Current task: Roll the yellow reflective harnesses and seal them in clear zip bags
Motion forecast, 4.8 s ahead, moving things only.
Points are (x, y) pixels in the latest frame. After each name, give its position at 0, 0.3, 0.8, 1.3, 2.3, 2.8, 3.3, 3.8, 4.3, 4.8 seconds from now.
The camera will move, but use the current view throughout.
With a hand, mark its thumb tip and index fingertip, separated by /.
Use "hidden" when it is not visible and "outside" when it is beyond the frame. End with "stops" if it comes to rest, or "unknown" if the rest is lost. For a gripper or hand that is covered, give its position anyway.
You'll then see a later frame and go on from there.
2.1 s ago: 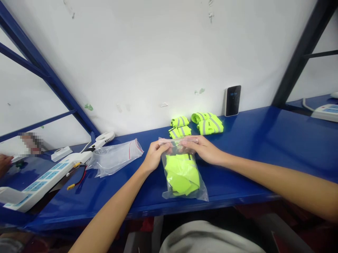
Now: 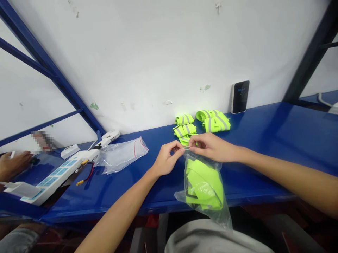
clear zip bag containing a yellow harness: (204, 185) (205, 185) (204, 185) (206, 187) (200, 167) (155, 125) (130, 129) stops
yellow reflective harness with black buckle: (186, 134) (186, 134) (186, 134) (186, 134) (186, 134) (186, 134) (186, 134) (186, 134) (188, 134) (194, 160)
left hand: (185, 149)/(184, 152) (186, 150)/(185, 153) (188, 152)/(188, 154) (185, 154)/(184, 157) (172, 133)/(170, 138) (141, 99)/(141, 102) (145, 135)/(143, 136) (160, 130)/(161, 131) (182, 139)/(185, 127) (182, 138)/(185, 134)
right hand: (191, 149)/(192, 151) (190, 150)/(192, 151) (190, 152)/(191, 154) (194, 155)/(195, 157) unknown

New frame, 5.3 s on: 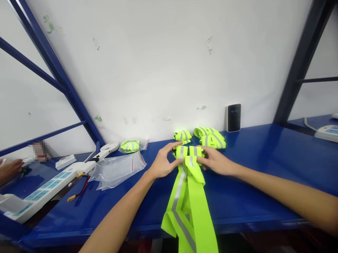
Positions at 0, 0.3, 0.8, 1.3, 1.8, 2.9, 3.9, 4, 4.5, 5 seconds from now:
yellow reflective harness with black buckle: (189, 181) (186, 183) (198, 181) (198, 183) (199, 182) (198, 188) stops
left hand: (184, 160)/(183, 143) (181, 156)/(182, 147) (182, 161)/(186, 148) (177, 149)/(182, 157) (182, 158)/(179, 148) (187, 159)/(188, 148) (186, 156)/(188, 149) (186, 155)/(187, 148) (189, 156)/(187, 150) (191, 157)/(188, 151)
right hand: (195, 161)/(192, 156) (197, 164)/(190, 157) (196, 152)/(190, 143) (200, 157)/(190, 151) (194, 148)/(192, 147) (192, 156)/(189, 159) (201, 156)/(194, 150) (201, 155)/(194, 151) (199, 155)/(192, 149) (200, 155)/(194, 140)

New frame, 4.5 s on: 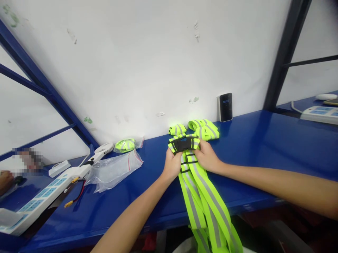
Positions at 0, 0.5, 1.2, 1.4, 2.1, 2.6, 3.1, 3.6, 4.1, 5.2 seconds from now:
yellow reflective harness with black buckle: (196, 180) (196, 180) (196, 182) (194, 180) (196, 176) (189, 172) stops
left hand: (183, 150)/(182, 144) (185, 150)/(182, 144) (181, 153)/(179, 146) (180, 152)/(178, 146) (182, 150)/(178, 144) (178, 145)/(174, 138) (179, 146)/(175, 139) (178, 146)/(175, 139) (177, 146)/(174, 141) (180, 152)/(175, 135)
right hand: (194, 147)/(186, 142) (194, 148)/(188, 134) (188, 150)/(180, 143) (185, 150)/(179, 142) (186, 146)/(186, 131) (188, 139)/(188, 136) (188, 140)/(191, 140) (189, 141)/(190, 143) (186, 145)/(188, 140) (188, 148)/(185, 133)

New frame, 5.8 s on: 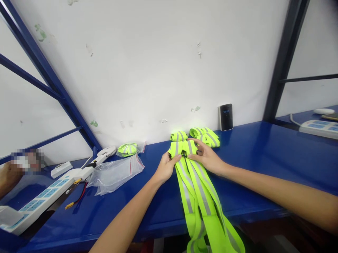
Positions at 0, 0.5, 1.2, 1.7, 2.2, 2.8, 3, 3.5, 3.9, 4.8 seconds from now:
yellow reflective harness with black buckle: (193, 180) (191, 180) (187, 181) (192, 185) (195, 184) (194, 183) (194, 183) (193, 186) (193, 184) (183, 184)
left hand: (182, 155)/(182, 149) (181, 153)/(179, 147) (181, 156)/(180, 151) (186, 165)/(185, 151) (186, 165)/(187, 158) (182, 158)/(183, 169) (184, 160)/(185, 168) (186, 163)/(188, 167) (188, 165)/(190, 160) (174, 153)/(179, 166)
right hand: (188, 155)/(187, 141) (187, 158)/(184, 151) (188, 157)/(183, 151) (188, 160)/(184, 156) (187, 158)/(186, 157) (189, 155)/(193, 159) (188, 156)/(191, 160) (188, 159)/(188, 161) (189, 156)/(186, 150) (186, 160)/(182, 152)

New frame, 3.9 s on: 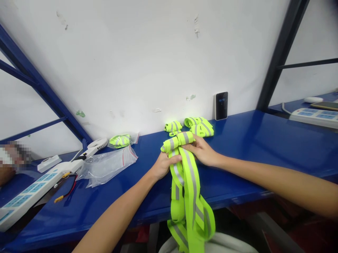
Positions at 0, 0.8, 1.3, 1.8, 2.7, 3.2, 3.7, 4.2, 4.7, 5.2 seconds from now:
yellow reflective harness with black buckle: (185, 173) (175, 173) (180, 172) (181, 172) (183, 170) (183, 167) (179, 166) (180, 166) (180, 167) (181, 169)
left hand: (180, 155)/(183, 149) (166, 143)/(172, 156) (168, 139)/(177, 147) (169, 140)/(168, 138) (173, 144)/(168, 133) (175, 149)/(165, 128) (179, 148)/(174, 136) (177, 148)/(175, 141) (175, 148)/(173, 137) (172, 140)/(176, 139)
right hand: (181, 145)/(179, 140) (179, 149)/(175, 142) (185, 143)/(177, 135) (180, 145)/(181, 129) (182, 138)/(178, 133) (182, 141)/(181, 139) (181, 141)/(181, 135) (182, 141)/(181, 134) (181, 144)/(181, 134) (182, 144)/(178, 134)

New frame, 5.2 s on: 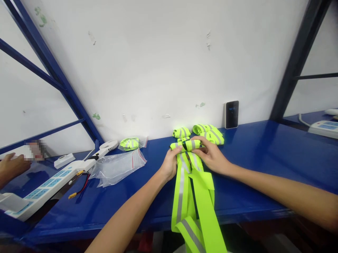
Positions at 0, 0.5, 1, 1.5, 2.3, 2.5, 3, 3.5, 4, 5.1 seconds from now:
yellow reflective harness with black buckle: (192, 176) (188, 175) (187, 172) (189, 167) (190, 168) (186, 166) (188, 169) (189, 166) (189, 164) (184, 157)
left hand: (184, 146)/(187, 146) (183, 149)/(178, 140) (184, 149)/(177, 140) (182, 148)/(171, 137) (183, 152)/(173, 137) (184, 152)/(169, 134) (189, 156)/(180, 140) (190, 151)/(188, 146) (177, 141)/(188, 141) (175, 145)/(173, 141)
right hand: (193, 151)/(190, 141) (193, 149)/(189, 143) (193, 146)/(189, 136) (189, 159)/(191, 143) (188, 154)/(186, 143) (194, 144)/(187, 141) (193, 150)/(186, 142) (193, 147)/(188, 138) (193, 151)/(188, 141) (187, 150)/(183, 153)

